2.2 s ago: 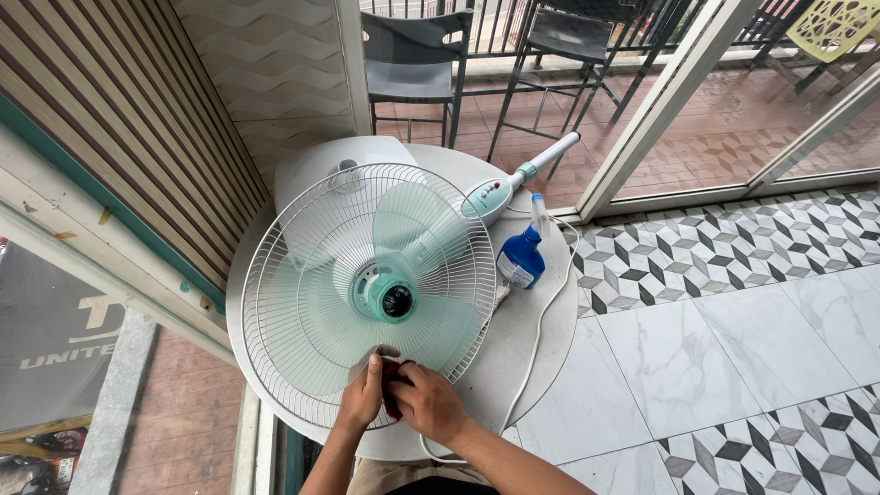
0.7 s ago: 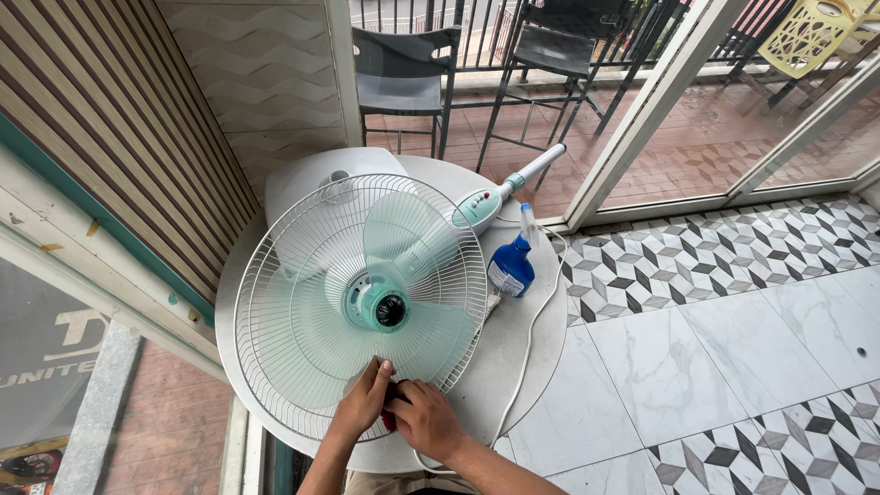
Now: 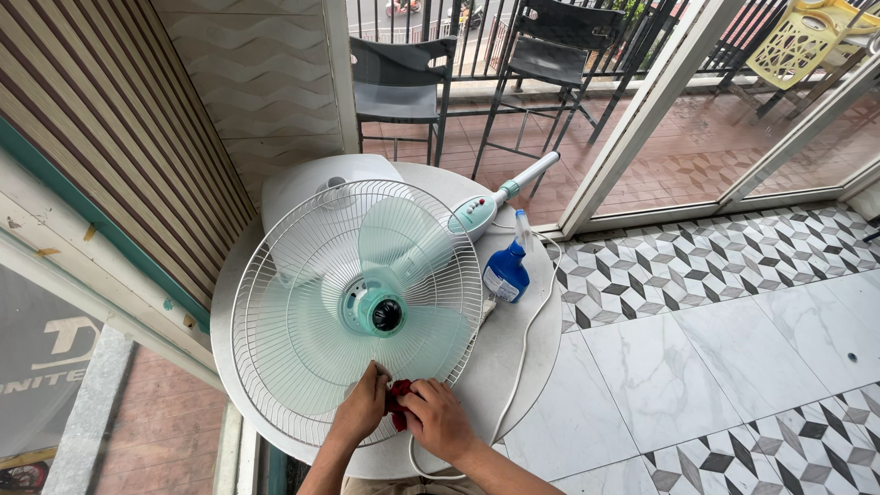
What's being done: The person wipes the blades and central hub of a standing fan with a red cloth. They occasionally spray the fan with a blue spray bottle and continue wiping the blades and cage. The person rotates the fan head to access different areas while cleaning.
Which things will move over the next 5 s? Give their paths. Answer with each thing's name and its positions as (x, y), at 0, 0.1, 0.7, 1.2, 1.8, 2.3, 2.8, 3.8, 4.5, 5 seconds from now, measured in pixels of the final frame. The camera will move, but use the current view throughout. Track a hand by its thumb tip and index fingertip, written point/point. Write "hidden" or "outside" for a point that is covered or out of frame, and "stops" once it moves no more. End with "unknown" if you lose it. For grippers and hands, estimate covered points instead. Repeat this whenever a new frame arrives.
red cloth: (399, 403) (403, 400) (406, 396) (447, 348) (447, 361) (406, 399) (437, 347) (444, 355) (411, 322) (414, 321)
right hand: (407, 412)/(403, 400) (413, 407)/(408, 396) (413, 406)/(411, 397) (450, 352)/(449, 342) (454, 365)/(452, 356) (415, 408)/(411, 398) (440, 350)/(439, 340) (447, 354)/(450, 344) (415, 317)/(419, 302) (421, 315)/(424, 304)

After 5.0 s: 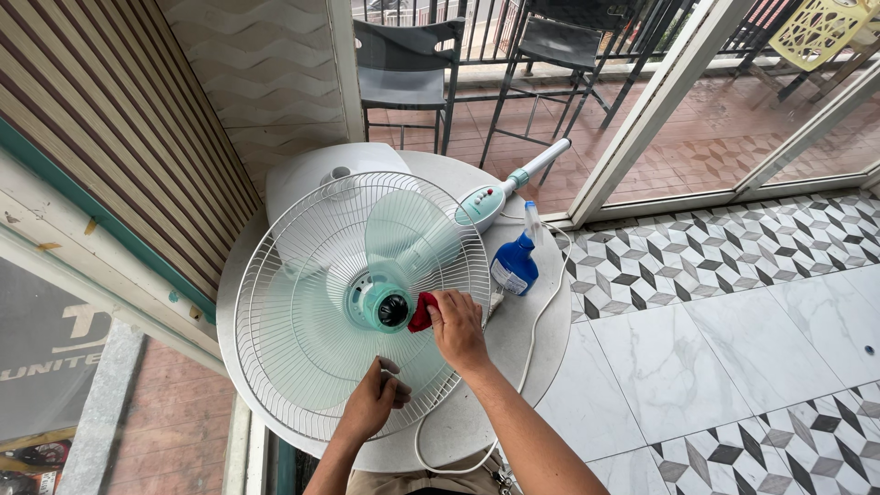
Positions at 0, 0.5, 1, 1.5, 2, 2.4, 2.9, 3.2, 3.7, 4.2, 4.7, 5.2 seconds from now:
red cloth: (421, 312) (433, 313) (451, 317) (465, 331) (476, 357) (439, 347) (447, 350) (412, 398) (455, 347) (390, 400) (457, 317) (391, 388)
left hand: (390, 377)/(397, 372) (389, 377)/(396, 371) (389, 378)/(395, 372) (390, 376)/(395, 372) (390, 375)/(396, 371) (390, 374)/(395, 371) (391, 376)/(397, 371) (396, 374)/(396, 370) (388, 361)/(397, 372) (376, 359)/(400, 371) stops
right hand: (428, 306)/(431, 295) (442, 308)/(443, 297) (462, 313)/(460, 306) (473, 334)/(477, 329) (482, 357)/(481, 352) (439, 352)/(443, 339) (450, 357)/(452, 342) (414, 407)/(415, 390) (458, 352)/(461, 338) (390, 407)/(390, 396) (462, 321)/(464, 307) (394, 391)/(392, 380)

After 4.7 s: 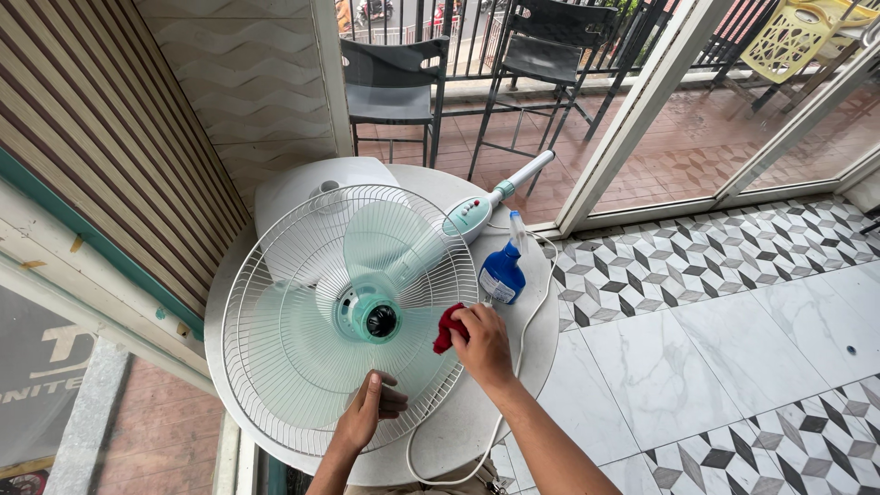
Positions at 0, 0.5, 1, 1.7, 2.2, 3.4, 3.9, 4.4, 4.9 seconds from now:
red cloth: (448, 327) (384, 401) (380, 373) (406, 360) (425, 367) (398, 401) (423, 359) (414, 390) (397, 414)
left hand: (371, 371)/(395, 386) (370, 369)/(393, 384) (363, 372)/(391, 381) (370, 370)/(394, 382) (374, 371)/(395, 385) (379, 375)/(394, 388) (383, 385)/(394, 389) (382, 395)/(393, 395) (384, 387)/(392, 389)
right hand: (453, 331)/(454, 317) (387, 404)/(385, 393) (384, 377)/(379, 370) (411, 365)/(410, 353) (431, 370)/(430, 360) (409, 405)/(407, 390) (429, 364)/(430, 352) (422, 391)/(421, 379) (407, 419)/(403, 405)

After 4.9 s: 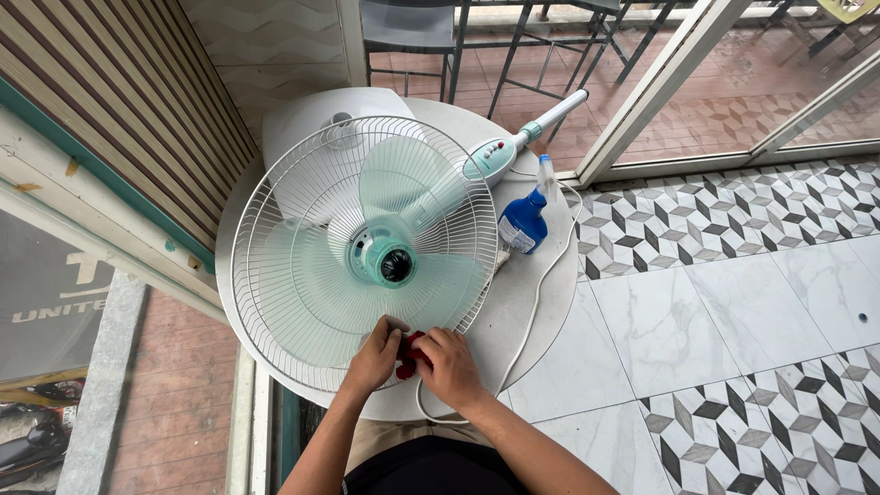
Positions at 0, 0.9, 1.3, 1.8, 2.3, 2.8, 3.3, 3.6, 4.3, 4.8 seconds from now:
red cloth: (408, 355) (397, 357) (441, 314) (416, 292) (397, 329) (395, 338) (405, 310) (402, 354) (409, 349) (432, 288)
left hand: (396, 329)/(404, 331) (391, 318)/(408, 329) (386, 315)/(406, 325) (386, 318)/(404, 327) (384, 321)/(402, 326) (380, 315)/(404, 326) (386, 315)/(406, 323) (390, 316)/(407, 326) (399, 322)/(408, 336) (395, 330)/(402, 335)
right hand: (419, 359)/(415, 346) (400, 358)/(398, 351) (444, 317)/(447, 304) (422, 295)/(424, 282) (404, 325)/(403, 317) (403, 350)/(396, 344) (414, 313)/(410, 302) (414, 356)/(409, 347) (420, 353)/(415, 341) (439, 293)/(440, 280)

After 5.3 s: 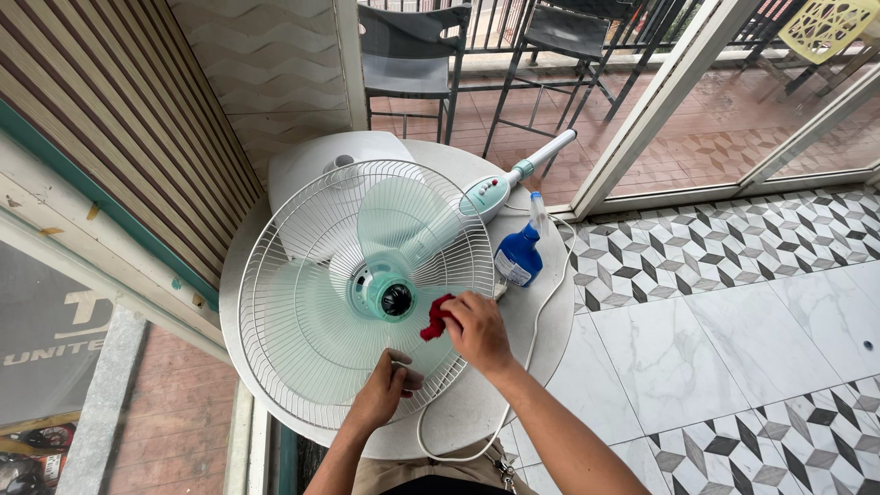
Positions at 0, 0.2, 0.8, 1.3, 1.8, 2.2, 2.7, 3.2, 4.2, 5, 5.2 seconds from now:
red cloth: (437, 316) (439, 302) (429, 286) (421, 363) (450, 320) (451, 316) (444, 352) (454, 315) (413, 363) (407, 389) (408, 368)
right hand: (445, 318)/(444, 309) (447, 306)/(447, 294) (436, 292)/(437, 280) (430, 365)/(428, 357) (456, 325)/(460, 315) (458, 320)/(460, 309) (452, 353)/(455, 340) (459, 317)/(462, 305) (420, 367)/(419, 353) (412, 380)/(410, 369) (412, 367)/(411, 356)

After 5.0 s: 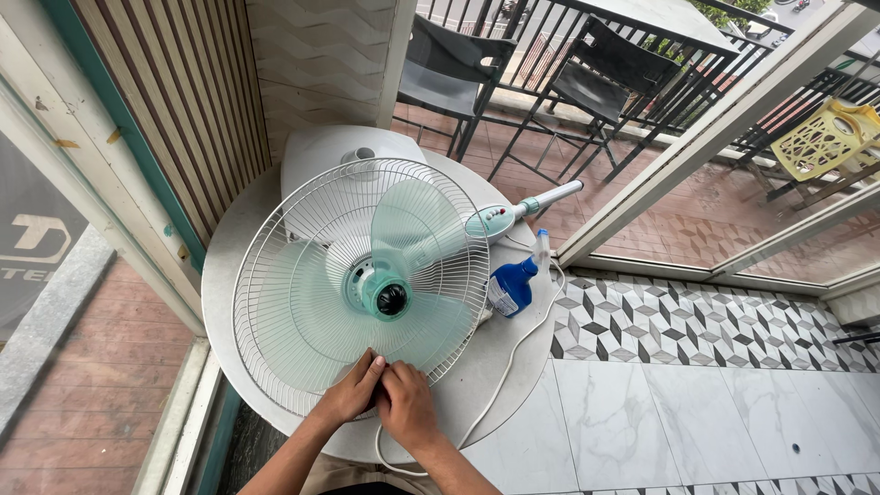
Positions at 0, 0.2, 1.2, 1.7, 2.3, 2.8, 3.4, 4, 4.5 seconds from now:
red cloth: (378, 392) (384, 372) (429, 299) (398, 377) (486, 372) stops
blue spray bottle: (516, 282) (516, 282) (516, 282) (516, 282) (517, 282) (521, 284) (434, 442) (435, 444) (515, 358)
right hand: (383, 385)/(384, 373) (387, 372)/(389, 360) (434, 306)/(438, 293) (407, 381)/(404, 367) (516, 286)/(550, 273) (519, 280)/(534, 271) (426, 413)/(427, 385) (424, 418)/(425, 396) (524, 322)/(530, 315)

